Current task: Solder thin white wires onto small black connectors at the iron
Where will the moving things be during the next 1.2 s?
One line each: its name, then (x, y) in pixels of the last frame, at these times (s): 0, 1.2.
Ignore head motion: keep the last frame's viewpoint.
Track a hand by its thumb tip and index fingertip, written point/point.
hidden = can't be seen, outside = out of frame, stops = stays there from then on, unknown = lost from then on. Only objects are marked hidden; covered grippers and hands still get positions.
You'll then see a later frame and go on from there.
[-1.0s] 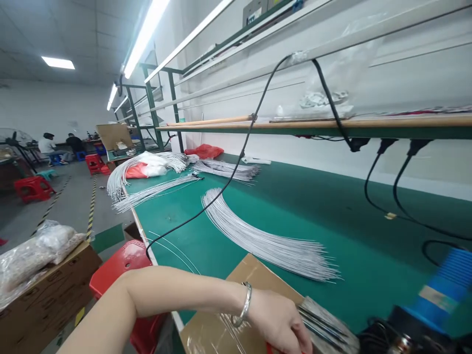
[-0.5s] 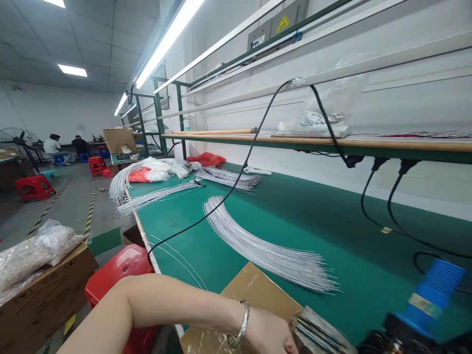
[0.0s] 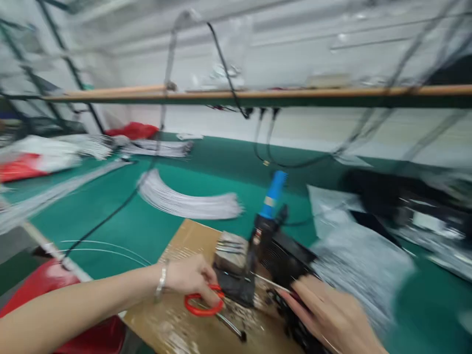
left hand: (231, 320)/(211, 303) (220, 298)/(206, 291)
right hand: (284, 293)/(300, 311) (291, 284)/(301, 300)

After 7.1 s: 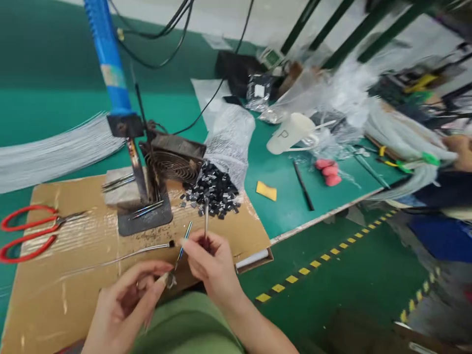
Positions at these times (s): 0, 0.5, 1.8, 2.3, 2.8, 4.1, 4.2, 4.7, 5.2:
small screwdriver: (206, 228) (199, 228) (192, 226) (192, 224) (189, 224) (175, 223) (175, 220) (173, 217) (210, 211)
metal soldering tip: (183, 246) (181, 241) (175, 238) (174, 238) (174, 236) (155, 224) (155, 222) (154, 219) (153, 217)
small coil of solder wire: hidden (174, 281) (173, 279) (171, 277) (174, 278) (159, 265) (159, 261) (159, 251) (160, 234)
right hand: (182, 244)/(187, 254) (176, 238)/(184, 248) (173, 234)/(170, 243) (171, 234)/(174, 244) (166, 233)/(176, 243) (146, 233)/(156, 240) (146, 229)/(155, 237) (153, 223)/(156, 227) (206, 213)/(202, 208)

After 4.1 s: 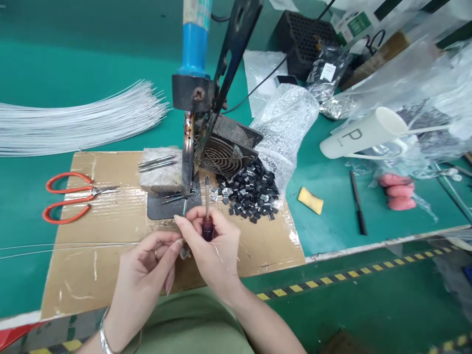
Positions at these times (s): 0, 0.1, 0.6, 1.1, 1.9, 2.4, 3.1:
small screwdriver: (208, 212) (208, 209) (208, 206) (255, 209) (242, 207) (240, 195) (236, 194)
metal soldering tip: (184, 208) (184, 206) (185, 204) (185, 202) stops
small coil of solder wire: (184, 252) (185, 249) (186, 238) (192, 222) stops
left hand: (183, 241)/(179, 243) (183, 237)/(179, 239) (184, 227)/(182, 230) (188, 211)/(189, 213) (194, 205)/(191, 207) stops
right hand: (176, 217)/(184, 226) (176, 213)/(184, 223) (185, 208)/(187, 213) (247, 210)/(246, 204) (235, 208)/(230, 205) (230, 199)/(231, 199) (230, 197)/(235, 202)

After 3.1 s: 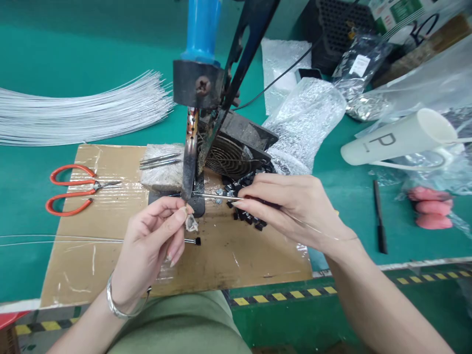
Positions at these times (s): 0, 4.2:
small screwdriver: (242, 200) (364, 206)
right hand: (234, 203)/(240, 208) (288, 299)/(199, 295)

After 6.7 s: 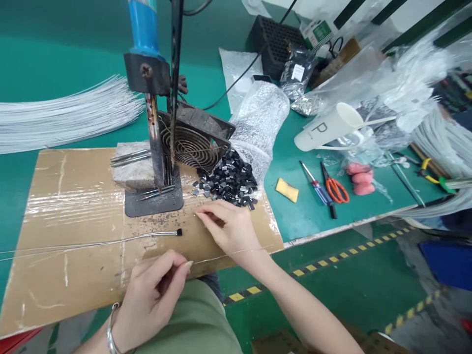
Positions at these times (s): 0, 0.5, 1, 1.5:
right hand: (200, 211)/(196, 215) (201, 219)/(200, 225) (199, 215)/(197, 218) (202, 234)/(219, 247)

